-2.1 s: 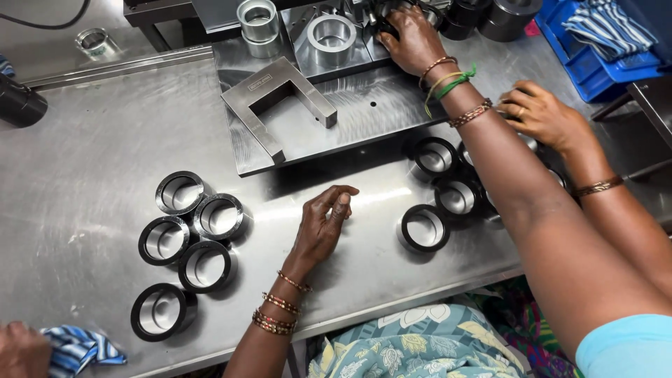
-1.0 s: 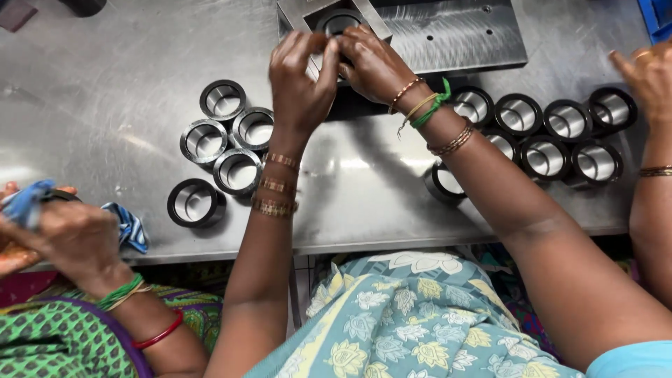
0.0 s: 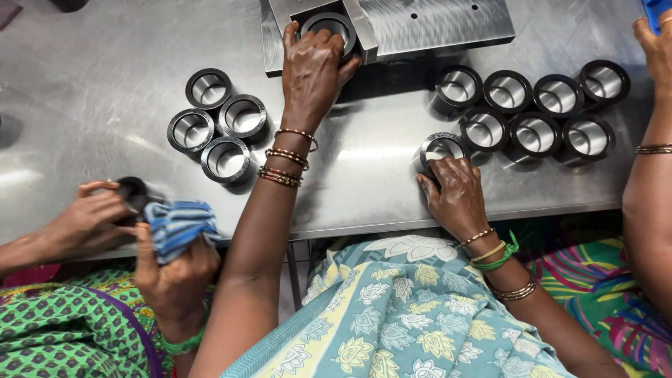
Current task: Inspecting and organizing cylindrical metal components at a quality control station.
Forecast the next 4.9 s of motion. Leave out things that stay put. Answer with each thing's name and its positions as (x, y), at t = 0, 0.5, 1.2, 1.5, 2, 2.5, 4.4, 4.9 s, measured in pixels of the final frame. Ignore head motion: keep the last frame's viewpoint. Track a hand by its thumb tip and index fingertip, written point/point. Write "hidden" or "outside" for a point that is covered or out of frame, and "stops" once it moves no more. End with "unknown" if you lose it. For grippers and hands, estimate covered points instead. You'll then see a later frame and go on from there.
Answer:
black metal ring: (328, 35) (363, 123) (270, 137) (229, 137) (226, 127) (216, 128) (247, 109) (247, 109)
black metal ring: (443, 153) (444, 152) outside outside outside (337, 50) (302, 127) (147, 120)
black metal ring: (483, 130) (483, 130) (483, 130) (483, 130) (483, 130) (483, 130) outside hidden
U-shaped steel gauge: (321, 13) (321, 13) (321, 13) (321, 13) (321, 13) (321, 13) (321, 13) outside
left hand: (359, 62)/(339, 56) (386, 142)/(368, 136) (299, 156)/(276, 154) (265, 144)/(239, 145) (258, 124)/(229, 117) (245, 124)/(229, 125) (336, 137)/(312, 138) (411, 45)/outside
right hand: (420, 179)/(432, 164) (425, 175)/(432, 162) outside outside outside (332, 92)/(336, 76) (481, 10)/outside outside

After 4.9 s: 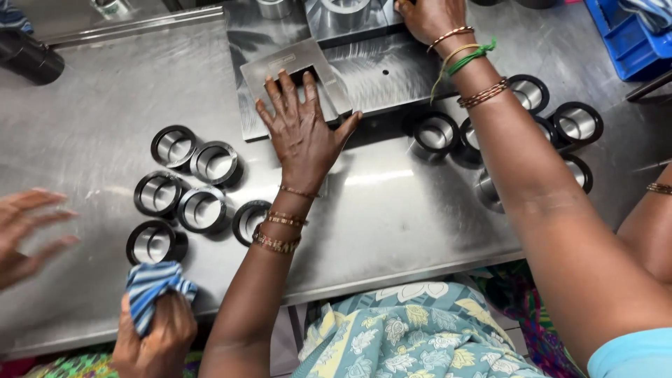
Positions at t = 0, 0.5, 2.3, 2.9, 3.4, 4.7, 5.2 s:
black metal ring: hidden hidden hidden (323, 125) (273, 80) (225, 150) hidden
black metal ring: (434, 133) (434, 133) (434, 133) (434, 133) (434, 133) (429, 133) (450, 132)
U-shaped steel gauge: (292, 82) (287, 79) (280, 51) (267, 42) stops
left hand: (361, 117)/(305, 73) (351, 119)/(299, 70) (337, 94)/(269, 48) (264, 83)/(219, 59) (211, 117)/(191, 109) (250, 154)/(232, 159) unknown

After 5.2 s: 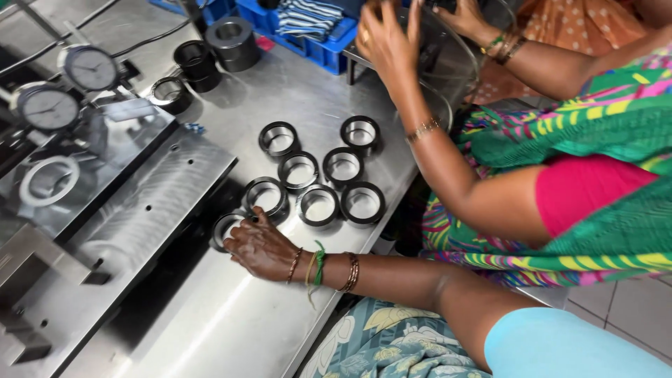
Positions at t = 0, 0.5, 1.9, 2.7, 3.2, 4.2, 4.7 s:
black metal ring: (231, 231) (221, 244) (77, 152) (5, 344) outside outside outside
black metal ring: (265, 197) (265, 197) (265, 197) (265, 197) (265, 197) (254, 215) (229, 237)
right hand: (234, 258)/(230, 247) (233, 271)/(234, 270) (85, 173)/(85, 153) (50, 358)/(41, 339) (30, 345)/outside (240, 254)/(243, 238) (220, 267)/(234, 247)

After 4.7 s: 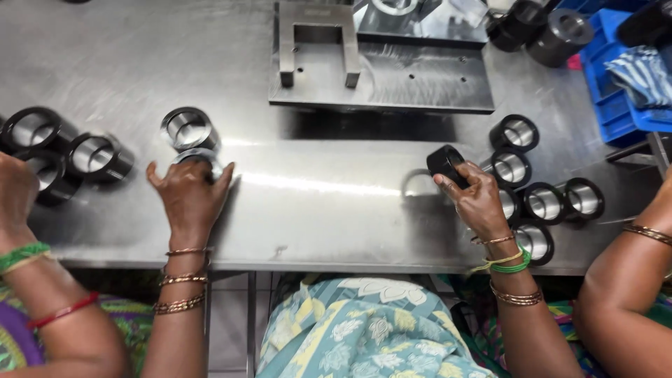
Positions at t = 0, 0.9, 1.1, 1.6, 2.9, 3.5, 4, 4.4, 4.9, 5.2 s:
black metal ring: (446, 165) (450, 2) (445, 1) (383, 89) (323, 43) (336, 55) (309, 136) (252, 155) (246, 142) (247, 142)
black metal ring: (506, 204) (506, 204) (506, 204) (506, 204) (506, 204) (476, 198) (399, 203) (443, 153) (476, 21) (473, 6)
left hand: (235, 167)/(214, 177) (216, 147)/(207, 173) (215, 148)/(207, 177) (215, 146)/(207, 177) (206, 147)/(192, 157) (369, 90)/(341, 65) (347, 147)/(323, 155) (286, 162)/(263, 166) (277, 141)/(258, 151) (276, 139)/(259, 149)
right hand: (438, 177)/(450, 176) (429, 20)/(446, 6) (427, 23)/(441, 14) (366, 115)/(371, 99) (419, 144)/(441, 107) (430, 214)/(444, 205) (377, 233)/(379, 221) (424, 186)/(422, 168) (449, 42)/(465, 26) (447, 22)/(460, 11)

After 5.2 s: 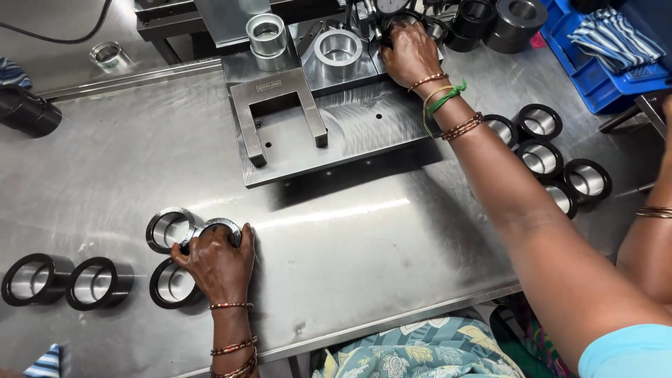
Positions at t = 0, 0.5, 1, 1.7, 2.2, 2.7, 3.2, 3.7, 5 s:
black metal ring: (402, 29) (389, 67) (283, 154) (275, 123) (293, 126) (306, 175) (274, 202) (249, 196) (251, 199)
black metal ring: (501, 172) (501, 172) (501, 172) (501, 172) (473, 191) (408, 218) (412, 222) (431, 126) (388, 98)
left hand: (246, 227)/(232, 241) (242, 231)/(226, 242) (239, 231)/(221, 241) (234, 227)/(215, 236) (325, 150)/(291, 127) (346, 180)/(318, 187) (303, 207)/(283, 216) (283, 204)/(262, 204) (283, 205)/(266, 205)
right hand: (382, 49)/(392, 34) (373, 92)/(384, 72) (280, 186)/(282, 168) (351, 190)/(345, 156) (450, 213)/(462, 200) (401, 246)/(404, 231) (405, 253)/(408, 240) (424, 165)/(430, 145) (380, 126)/(391, 102)

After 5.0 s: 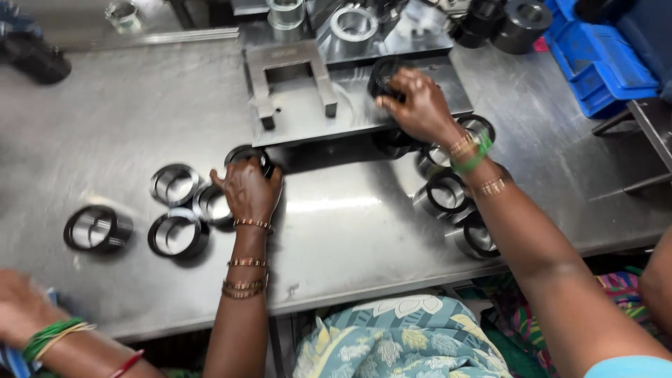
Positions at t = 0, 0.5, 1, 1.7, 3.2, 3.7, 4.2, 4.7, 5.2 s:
black metal ring: (388, 79) (279, 110) (295, 94) (296, 218) hidden (232, 202) (233, 222) stops
black metal ring: (478, 236) (478, 236) (478, 236) (478, 236) (475, 240) (404, 235) (402, 241) (394, 234) (390, 231)
left hand: (278, 170)/(261, 169) (271, 168)/(254, 168) (234, 200)/(229, 170) (304, 178)/(280, 155) unknown
right hand: (377, 102)/(391, 81) (282, 141)/(287, 125) (283, 122)/(290, 106) (303, 245)/(288, 240) (449, 257)/(453, 242) (390, 264)/(387, 240) (386, 272)/(388, 256) (380, 265)/(384, 252) (376, 262)/(380, 249)

